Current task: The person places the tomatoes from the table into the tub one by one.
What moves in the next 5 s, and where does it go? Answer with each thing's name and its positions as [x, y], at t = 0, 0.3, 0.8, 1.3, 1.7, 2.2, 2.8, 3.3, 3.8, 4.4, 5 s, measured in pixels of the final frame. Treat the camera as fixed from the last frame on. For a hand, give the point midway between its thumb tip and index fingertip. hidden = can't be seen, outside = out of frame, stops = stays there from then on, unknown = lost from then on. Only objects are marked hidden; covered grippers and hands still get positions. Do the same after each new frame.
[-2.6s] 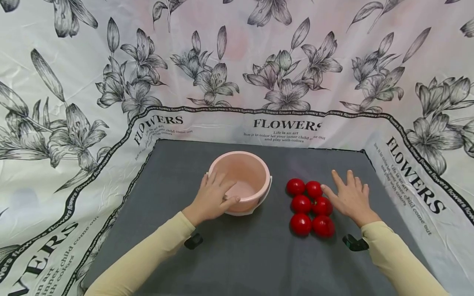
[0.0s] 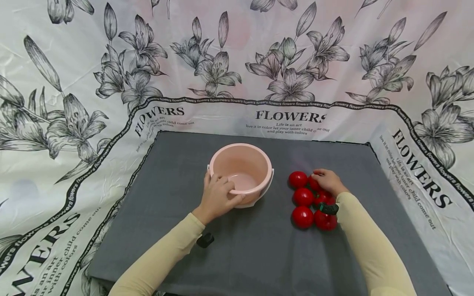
red tomato: [315, 182] [316, 182] [320, 168] [302, 150] [272, 150] [247, 165] [240, 177] [240, 182] [241, 188] stops
right hand: [316, 173] [318, 172] [321, 158] [302, 141] [272, 142] [245, 158] [236, 172] [237, 184] [238, 185] [249, 154] [328, 151]

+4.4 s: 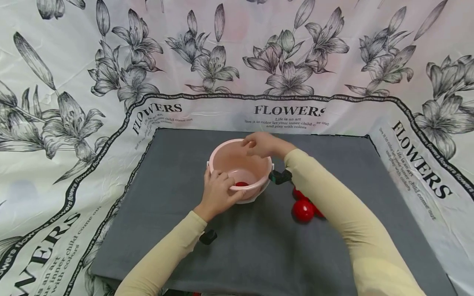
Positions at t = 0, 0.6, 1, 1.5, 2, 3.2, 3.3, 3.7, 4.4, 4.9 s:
red tomato: [319, 186] [319, 186] [319, 186] [319, 186] [318, 185] [266, 142] [254, 143] [238, 158] [240, 166] [231, 177]
right hand: [248, 150] [328, 145] [337, 167] [325, 175] [319, 176] [269, 134] [258, 136] [239, 152] [238, 163] [241, 163]

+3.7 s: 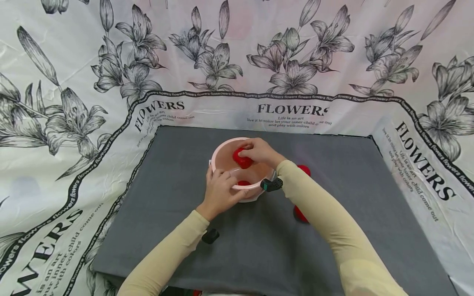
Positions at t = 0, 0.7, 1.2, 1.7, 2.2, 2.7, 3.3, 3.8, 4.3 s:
red tomato: [243, 157] [243, 165] [235, 176] stops
right hand: [242, 151] [241, 161] [244, 162] [248, 151] [308, 133] [350, 154] [351, 178] [338, 189] [329, 194]

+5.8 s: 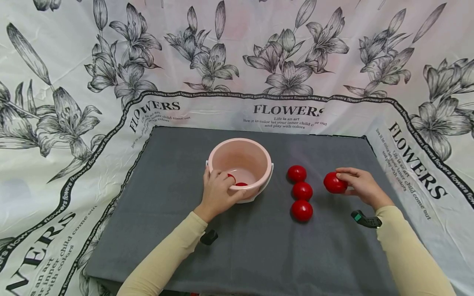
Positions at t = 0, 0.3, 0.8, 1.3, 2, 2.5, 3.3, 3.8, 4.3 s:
red tomato: [335, 183] [334, 163] [293, 147] [257, 148] [239, 169] [234, 179] stops
right hand: [338, 172] [335, 153] [293, 138] [258, 139] [236, 162] [234, 163] [265, 142] [317, 148] [328, 164]

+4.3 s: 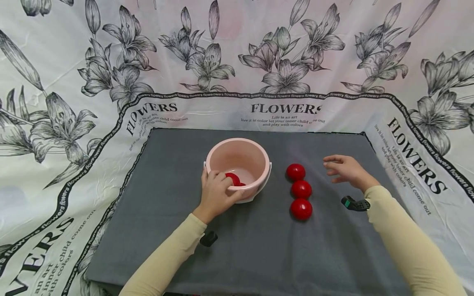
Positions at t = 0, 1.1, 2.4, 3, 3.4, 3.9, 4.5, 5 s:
red tomato: [301, 189] [301, 190] [314, 173] [314, 147] [280, 138] [244, 151] [230, 161] [246, 175]
right hand: [326, 161] [302, 181] [316, 164] [316, 137] [284, 129] [247, 143] [231, 153] [231, 154]

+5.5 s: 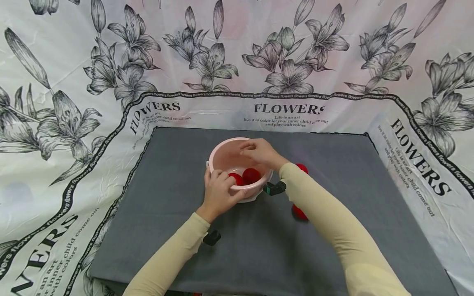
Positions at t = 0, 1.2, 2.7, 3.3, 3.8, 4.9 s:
red tomato: [302, 169] [302, 169] [296, 173] [295, 174] [297, 167] [259, 148]
right hand: [245, 150] [323, 158] [301, 165] [298, 166] [301, 159] [261, 140]

